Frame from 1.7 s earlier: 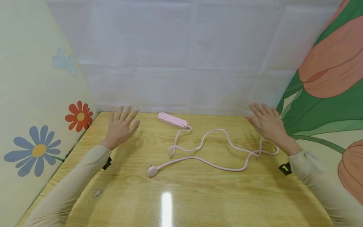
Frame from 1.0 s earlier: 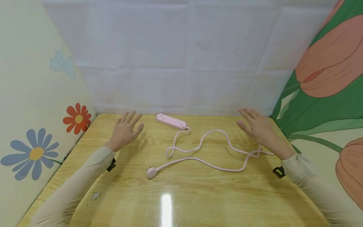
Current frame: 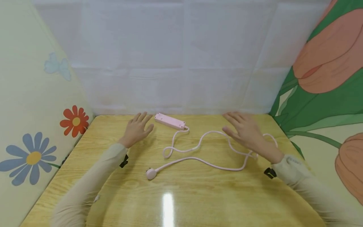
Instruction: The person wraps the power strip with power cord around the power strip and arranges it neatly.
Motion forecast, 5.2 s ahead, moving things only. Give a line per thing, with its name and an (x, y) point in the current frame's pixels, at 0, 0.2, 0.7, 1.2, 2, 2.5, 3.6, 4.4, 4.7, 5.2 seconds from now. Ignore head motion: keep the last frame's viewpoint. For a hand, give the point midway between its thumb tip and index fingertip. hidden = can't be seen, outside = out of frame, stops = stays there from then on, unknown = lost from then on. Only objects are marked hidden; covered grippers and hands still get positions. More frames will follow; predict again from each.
pink power strip with cord: (170, 122) (170, 122) (170, 122) (170, 122) (170, 122) (166, 126) (165, 129) (164, 131) (170, 135) (180, 143)
left hand: (153, 121) (156, 121) (161, 122) (166, 123) (170, 126) (165, 127) (162, 131) (162, 134) (167, 138) (176, 144)
right hand: (226, 122) (220, 126) (212, 135) (203, 144) (205, 149) (205, 152) (212, 142) (216, 136) (220, 129) (217, 124)

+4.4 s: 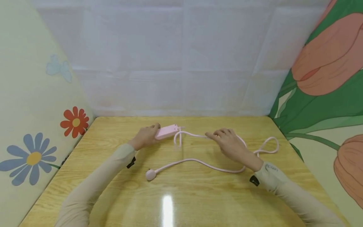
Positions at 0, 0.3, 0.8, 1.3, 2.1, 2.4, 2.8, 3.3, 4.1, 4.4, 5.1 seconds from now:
pink power strip with cord: (164, 132) (170, 136) (179, 144) (187, 146) (191, 150) (192, 152) (192, 157) (192, 157) (189, 146) (188, 138) (179, 125)
left hand: (161, 135) (166, 139) (176, 145) (186, 149) (189, 154) (189, 155) (190, 159) (192, 160) (193, 148) (187, 142) (180, 130)
right hand: (216, 138) (220, 130) (216, 125) (205, 130) (202, 133) (201, 136) (201, 135) (201, 127) (196, 139) (195, 153) (205, 171)

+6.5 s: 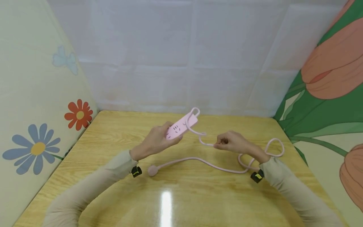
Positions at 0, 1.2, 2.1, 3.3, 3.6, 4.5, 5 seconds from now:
pink power strip with cord: (180, 127) (184, 137) (191, 147) (194, 157) (197, 161) (198, 168) (196, 163)
left hand: (180, 134) (185, 142) (189, 153) (192, 162) (194, 165) (193, 170) (192, 163)
right hand: (220, 149) (219, 148) (217, 142) (213, 138) (211, 141) (213, 134) (216, 129)

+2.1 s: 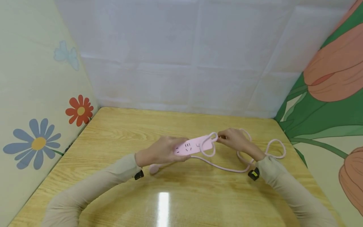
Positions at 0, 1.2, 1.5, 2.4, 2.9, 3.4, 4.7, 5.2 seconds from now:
pink power strip with cord: (192, 146) (195, 156) (198, 160) (199, 167) (197, 162) (197, 152) (199, 159) (198, 158)
left hand: (191, 152) (193, 161) (195, 164) (194, 169) (194, 161) (190, 154) (191, 160) (192, 158)
right hand: (218, 141) (214, 137) (213, 140) (214, 134) (218, 129) (223, 125) (221, 125) (220, 126)

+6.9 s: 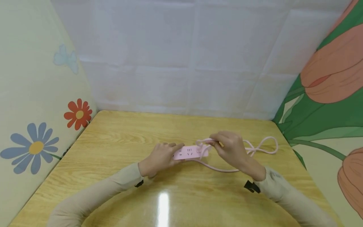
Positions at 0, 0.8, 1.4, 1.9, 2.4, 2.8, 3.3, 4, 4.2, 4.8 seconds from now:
pink power strip with cord: (191, 152) (187, 146) (186, 141) (185, 142) (182, 138) (180, 136) (181, 135) (181, 136) (181, 136) (184, 142)
left hand: (185, 154) (181, 148) (180, 145) (179, 145) (177, 142) (174, 141) (175, 140) (176, 141) (176, 141) (179, 146)
right hand: (210, 142) (205, 147) (208, 153) (209, 153) (205, 159) (204, 162) (206, 166) (209, 165) (208, 163) (212, 153)

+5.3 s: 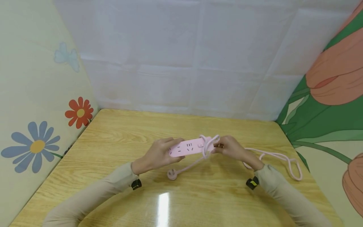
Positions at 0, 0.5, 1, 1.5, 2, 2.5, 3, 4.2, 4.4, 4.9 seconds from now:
pink power strip with cord: (191, 147) (193, 149) (195, 150) (196, 153) (197, 157) (197, 161) (200, 165) (197, 166) stops
left hand: (185, 151) (188, 153) (189, 154) (190, 157) (190, 160) (190, 162) (192, 167) (190, 167) stops
right hand: (214, 152) (215, 145) (212, 142) (212, 141) (211, 142) (209, 145) (211, 144) (215, 134) stops

